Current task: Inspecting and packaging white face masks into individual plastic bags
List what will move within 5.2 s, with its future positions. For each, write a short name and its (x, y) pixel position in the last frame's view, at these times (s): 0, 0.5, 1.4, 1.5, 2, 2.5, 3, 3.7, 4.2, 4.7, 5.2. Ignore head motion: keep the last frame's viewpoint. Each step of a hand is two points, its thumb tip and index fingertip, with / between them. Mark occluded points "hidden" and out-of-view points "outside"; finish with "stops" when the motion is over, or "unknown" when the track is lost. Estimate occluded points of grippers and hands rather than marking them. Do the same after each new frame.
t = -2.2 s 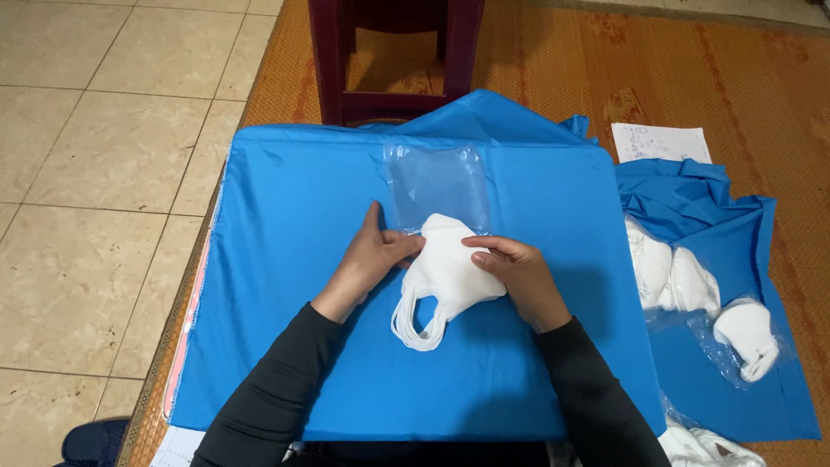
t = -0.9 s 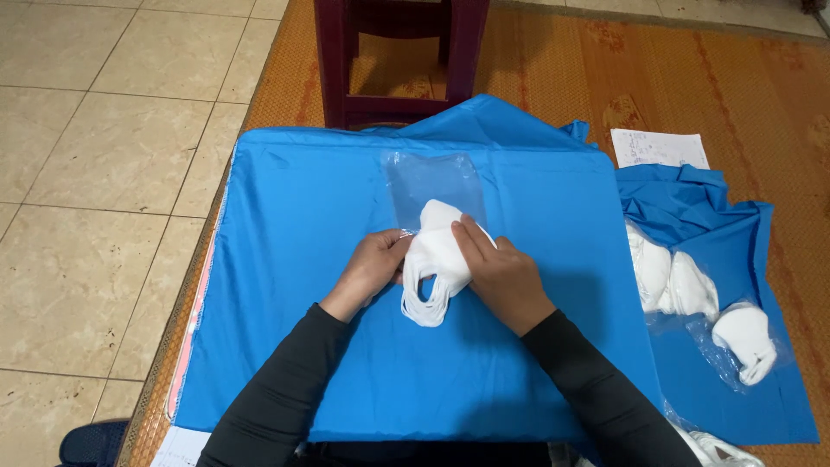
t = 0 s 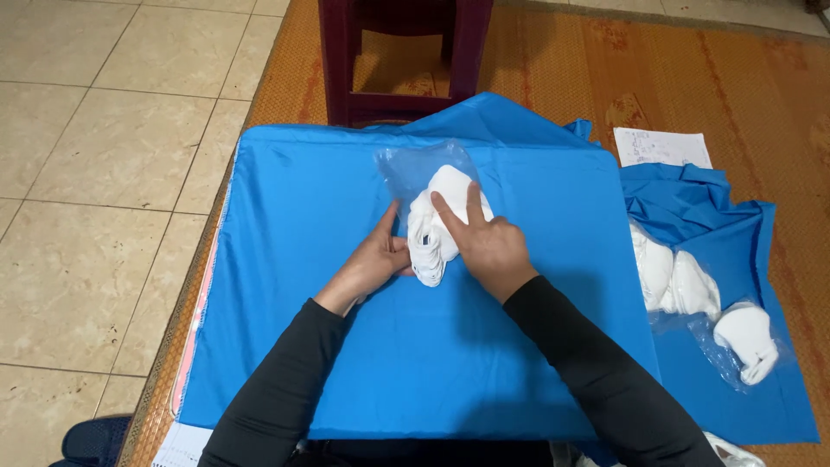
stack of white face masks: (444, 218) (431, 196) (442, 196) (441, 196) (446, 197) stops
clear plastic bag: (429, 193) (422, 196) (436, 210) (436, 211) (441, 212) stops
left hand: (418, 252)/(392, 205) (420, 259)/(385, 201) (408, 247)/(408, 205) (405, 247)/(404, 206) (420, 247)/(412, 210) (416, 237)/(420, 203) (450, 258)/(447, 253) (428, 261)/(423, 234) (406, 247)/(416, 217) (413, 244)/(418, 226) (432, 265)/(418, 238)
right hand: (476, 220)/(431, 192) (448, 213)/(404, 186) (466, 248)/(455, 209) (465, 260)/(461, 220) (459, 264)/(458, 228) (457, 261)/(462, 231) (456, 264)/(459, 229) (457, 262)/(465, 229) (438, 287)/(423, 265) (481, 286)/(454, 257) (488, 266)/(480, 259)

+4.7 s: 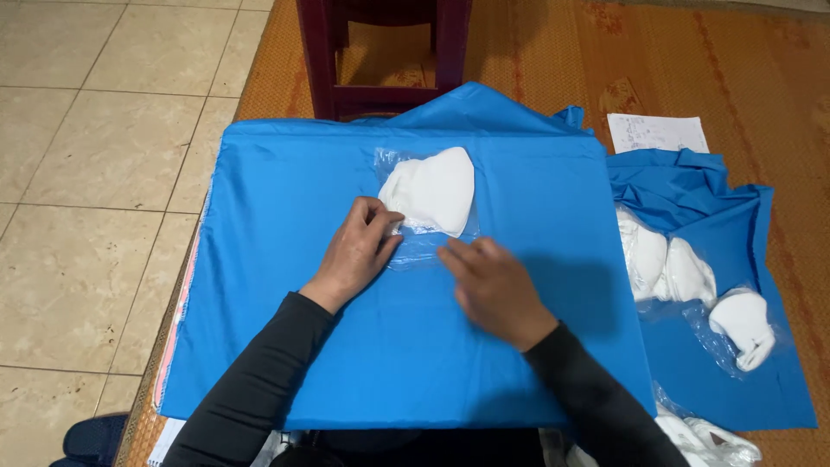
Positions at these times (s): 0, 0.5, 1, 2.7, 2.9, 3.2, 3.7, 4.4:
stack of white face masks: (429, 192) (430, 191) (430, 189) hidden outside outside outside outside
clear plastic bag: (425, 205) (426, 203) (426, 192) hidden outside outside outside outside
clear plastic bag: (646, 270) (646, 270) (646, 270) (646, 270) (646, 270) (646, 270) (646, 270) (636, 252)
left hand: (397, 237)/(401, 219) (415, 258)/(401, 231) (396, 224)/(392, 218) (416, 235)/(425, 214) (415, 235)/(424, 215) (414, 237)/(424, 217) (414, 234)/(425, 219) (414, 245)/(424, 225)
right hand: (466, 278)/(436, 250) (473, 258)/(466, 251) (468, 217)/(468, 217) unknown

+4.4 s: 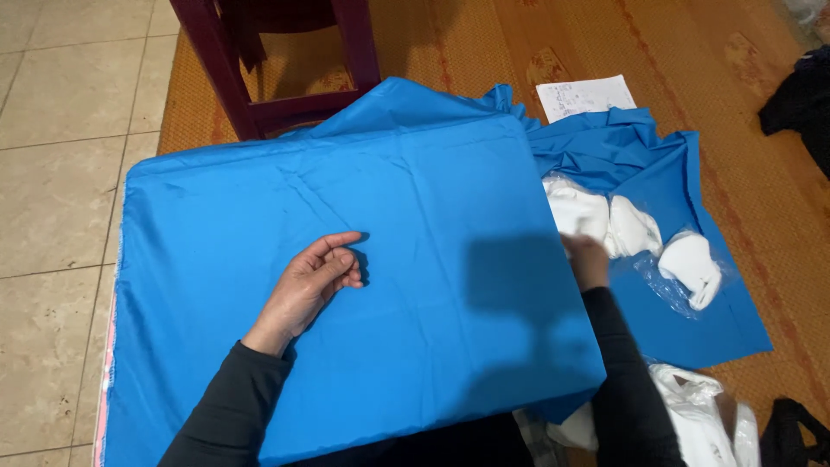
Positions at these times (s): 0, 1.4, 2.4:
stack of white face masks: (577, 211) (313, 222) (358, 233)
clear plastic bag: (580, 221) (303, 241) (236, 161)
left hand: (349, 259)/(359, 236) (308, 222)/(295, 195) (149, 132)/(189, 110)
right hand: (573, 251)/(554, 233) (389, 247)/(396, 204) (395, 247)/(403, 188)

